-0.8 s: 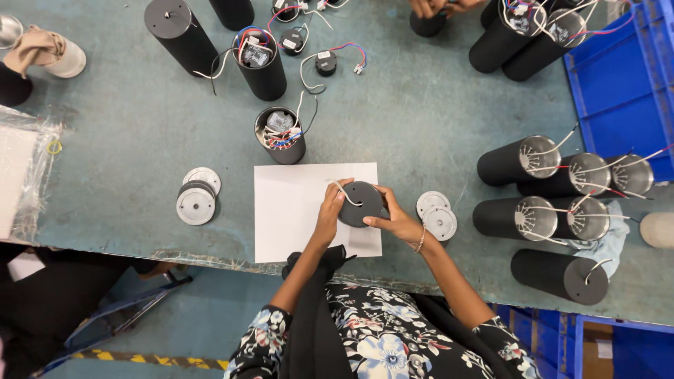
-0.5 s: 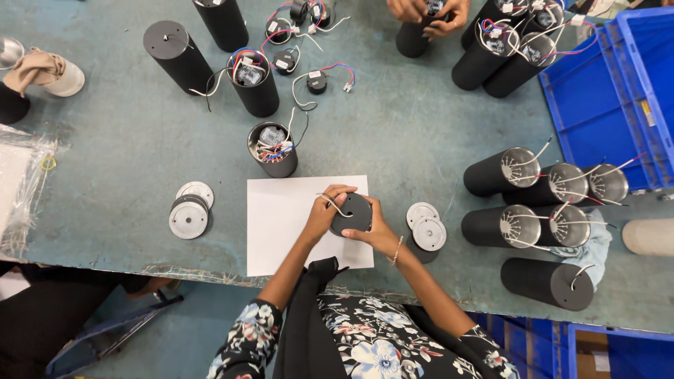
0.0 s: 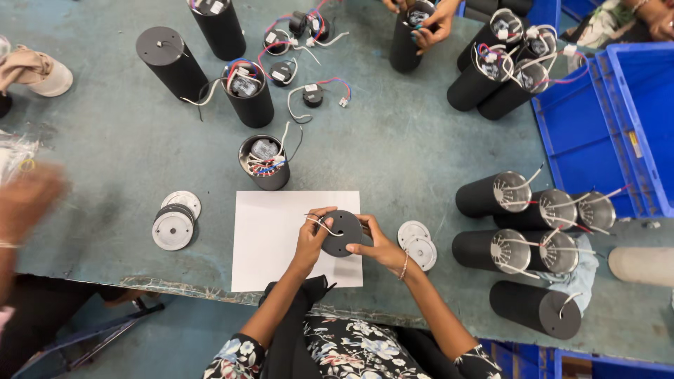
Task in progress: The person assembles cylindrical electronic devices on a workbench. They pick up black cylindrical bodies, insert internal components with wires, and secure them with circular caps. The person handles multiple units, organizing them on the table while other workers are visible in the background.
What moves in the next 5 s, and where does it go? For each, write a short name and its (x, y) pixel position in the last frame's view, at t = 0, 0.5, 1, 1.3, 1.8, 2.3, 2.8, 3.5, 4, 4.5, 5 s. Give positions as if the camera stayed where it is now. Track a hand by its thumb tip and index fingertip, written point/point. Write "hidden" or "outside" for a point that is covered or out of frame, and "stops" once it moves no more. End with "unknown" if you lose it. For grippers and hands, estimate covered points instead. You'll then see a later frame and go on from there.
black cylinder with cap and white wire: (340, 233) (352, 238) (346, 232) (304, 233) (184, 149) (190, 132) (186, 143) stops
open black cylinder with colored wiring: (264, 162) (264, 162) (264, 162) (264, 162) (264, 162) (270, 142) (269, 148) (344, 251) (370, 255) (359, 257) (355, 261)
left hand: (331, 220)/(336, 213) (338, 220)/(347, 203) (357, 254)/(342, 200) (314, 248)/(297, 207) (222, 160)/(168, 135) (214, 155)/(165, 148) (232, 218)/(220, 209) (339, 225)/(343, 215) (362, 250)/(351, 234) (348, 251)/(351, 241) (344, 244)/(350, 230)
right hand: (349, 250)/(353, 220) (363, 248)/(371, 223) (360, 267)/(362, 265) (372, 256)/(371, 257) (377, 250)/(378, 252) (308, 142)/(304, 146) (300, 158)/(294, 159) (365, 243)/(356, 231) (383, 251)/(380, 238) (365, 231)/(356, 235) (394, 247)/(390, 247)

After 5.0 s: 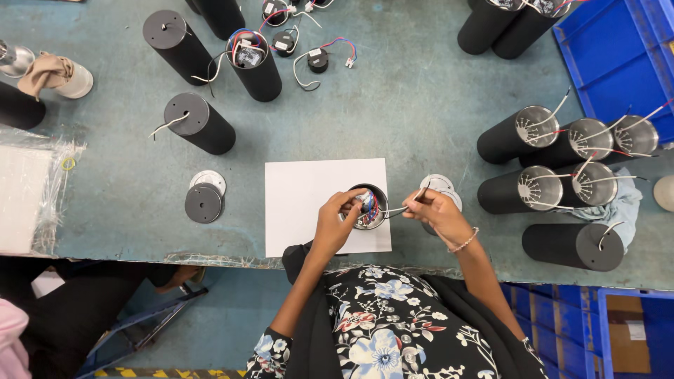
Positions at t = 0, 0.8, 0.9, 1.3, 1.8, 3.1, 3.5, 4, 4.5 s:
open black cylinder with colored wiring: (365, 207) (372, 196) (373, 197) (378, 199) (385, 203) (363, 204) (361, 205) (376, 205) (375, 203)
left hand: (360, 205)/(364, 191) (375, 213)/(372, 204) (374, 210)/(372, 203) (362, 211)/(374, 205) (374, 209)/(381, 196) (372, 206)/(374, 203) (371, 202)/(375, 198) (374, 205)/(382, 197) (376, 208)/(377, 200)
right hand: (411, 203)/(407, 204) (394, 206)/(392, 206) (393, 205)/(390, 206) (388, 206)/(387, 207) (387, 207)/(385, 208) (375, 208)/(376, 209) (378, 209)/(378, 210) (381, 205)/(384, 210) (379, 208)/(383, 214)

